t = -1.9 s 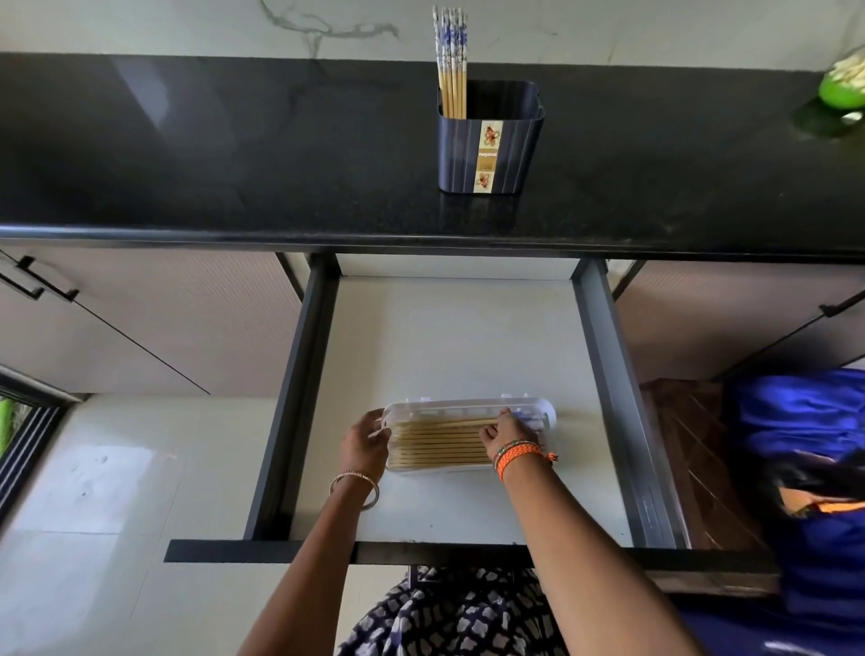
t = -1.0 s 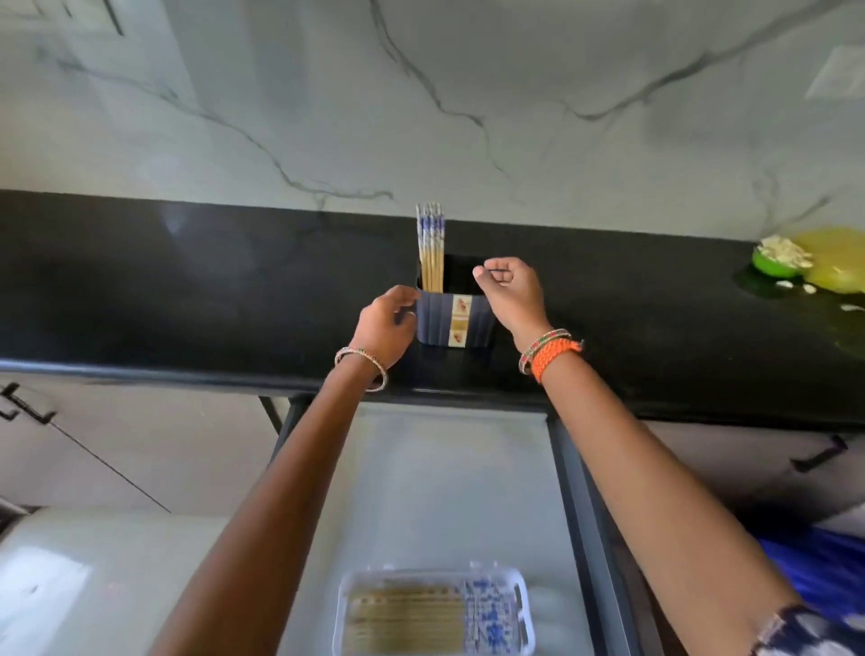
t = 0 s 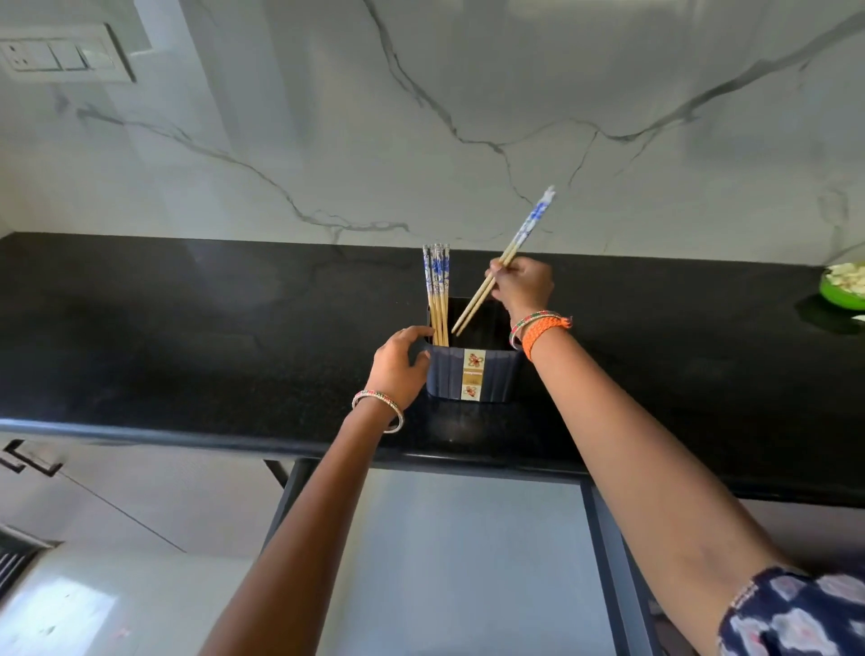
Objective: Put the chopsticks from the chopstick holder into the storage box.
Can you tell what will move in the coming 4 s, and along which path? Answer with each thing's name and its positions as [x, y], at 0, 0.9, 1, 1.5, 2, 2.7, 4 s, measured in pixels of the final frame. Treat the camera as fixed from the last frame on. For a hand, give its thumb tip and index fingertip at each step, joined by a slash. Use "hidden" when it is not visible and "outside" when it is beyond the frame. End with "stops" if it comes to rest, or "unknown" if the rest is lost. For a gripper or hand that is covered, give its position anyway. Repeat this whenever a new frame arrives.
pair of wooden chopsticks with blue-white tops: [504, 261] outside outside outside hidden hidden hidden
left hand: [422, 353]/[431, 329] outside outside outside outside [330, 610]/[337, 585] [422, 343]/[420, 331]
right hand: [493, 266]/[491, 270] outside outside outside outside [433, 629]/[427, 636] [463, 287]/[461, 296]

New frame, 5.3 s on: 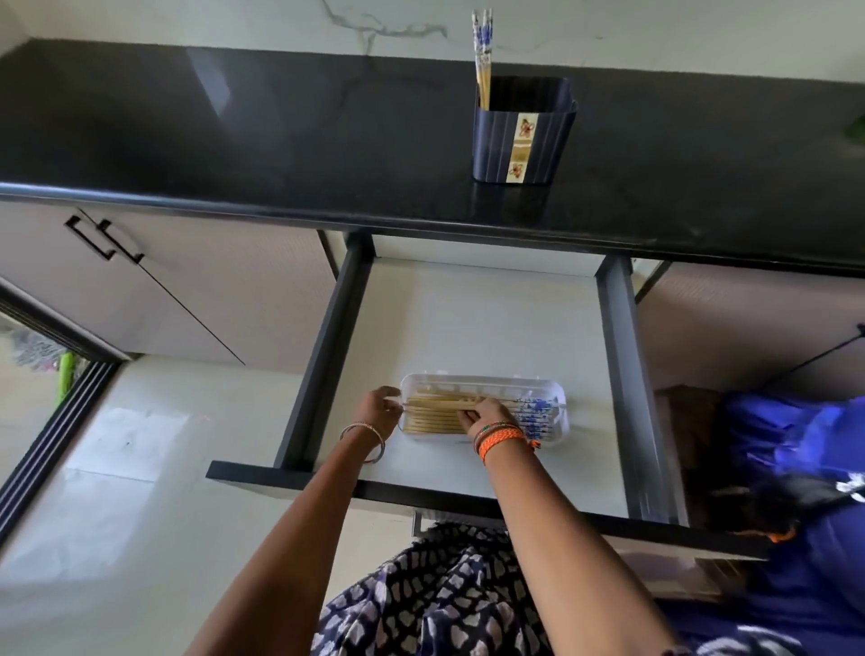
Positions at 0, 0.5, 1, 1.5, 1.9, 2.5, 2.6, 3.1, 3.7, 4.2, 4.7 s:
pair of wooden chopsticks with blue-white tops: hidden hidden hidden hidden [486, 78] [489, 78] [486, 77] [502, 54] [542, 290] [485, 398] [479, 397]
left hand: [395, 411]/[398, 399] [399, 415]/[399, 403] [400, 388]/[397, 378] [452, 113]/[454, 102] [475, 103]/[477, 88] [477, 98]/[479, 89] [475, 100]/[480, 88] [472, 89]/[469, 73] [411, 279]/[417, 270] [409, 407]/[398, 382] [402, 411]/[404, 393]
right hand: [471, 408]/[469, 398] [476, 408]/[472, 396] [473, 367]/[470, 362] [536, 81]/[520, 77] [475, 95]/[479, 105] [479, 91]/[484, 98] [475, 92]/[480, 98] [496, 60]/[500, 67] [537, 289]/[544, 284] [480, 399]/[479, 394] [482, 398]/[478, 394]

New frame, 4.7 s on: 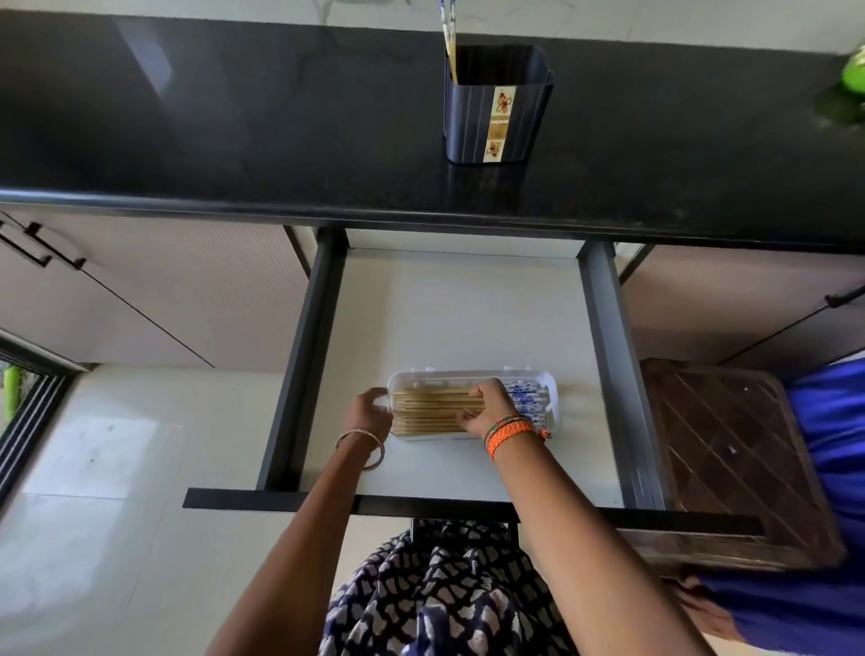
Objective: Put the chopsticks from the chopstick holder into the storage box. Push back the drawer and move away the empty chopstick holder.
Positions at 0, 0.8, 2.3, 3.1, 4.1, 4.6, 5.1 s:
pair of wooden chopsticks with blue-white tops: [450, 47] [450, 47] [489, 397] [468, 395] hidden hidden hidden
white drawer with dark rails: [462, 376] [462, 376] [462, 376] [462, 376] [462, 376] [462, 376] [470, 392]
left hand: [390, 417]/[391, 396] [439, 66]/[432, 54] [390, 412]/[385, 393] [389, 422]/[400, 425] [396, 419]/[395, 402] [392, 417]/[386, 400] [431, 524]/[447, 502]
right hand: [473, 398]/[469, 394] [473, 50]/[472, 55] [472, 392]/[465, 390] [475, 386]/[463, 390] [449, 409]/[457, 389] [527, 432]/[496, 420] [473, 511]/[457, 502]

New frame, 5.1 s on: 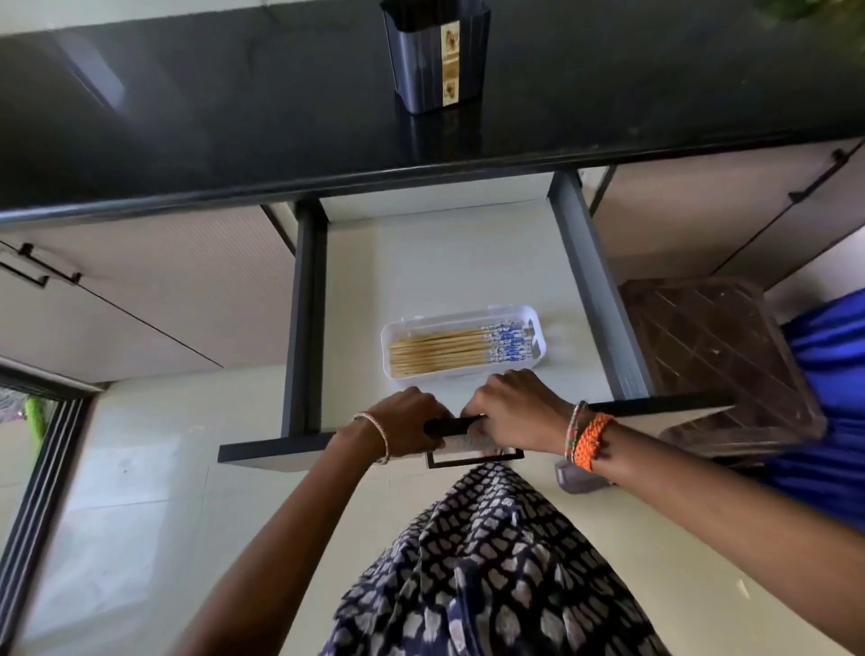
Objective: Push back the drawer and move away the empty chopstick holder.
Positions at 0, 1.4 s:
white drawer with dark rails: [453, 311] [443, 187]
dark ribbed chopstick holder: [438, 54] [424, 37]
left hand: [440, 440]/[452, 422] outside
right hand: [475, 421]/[461, 418] [423, 6]/outside

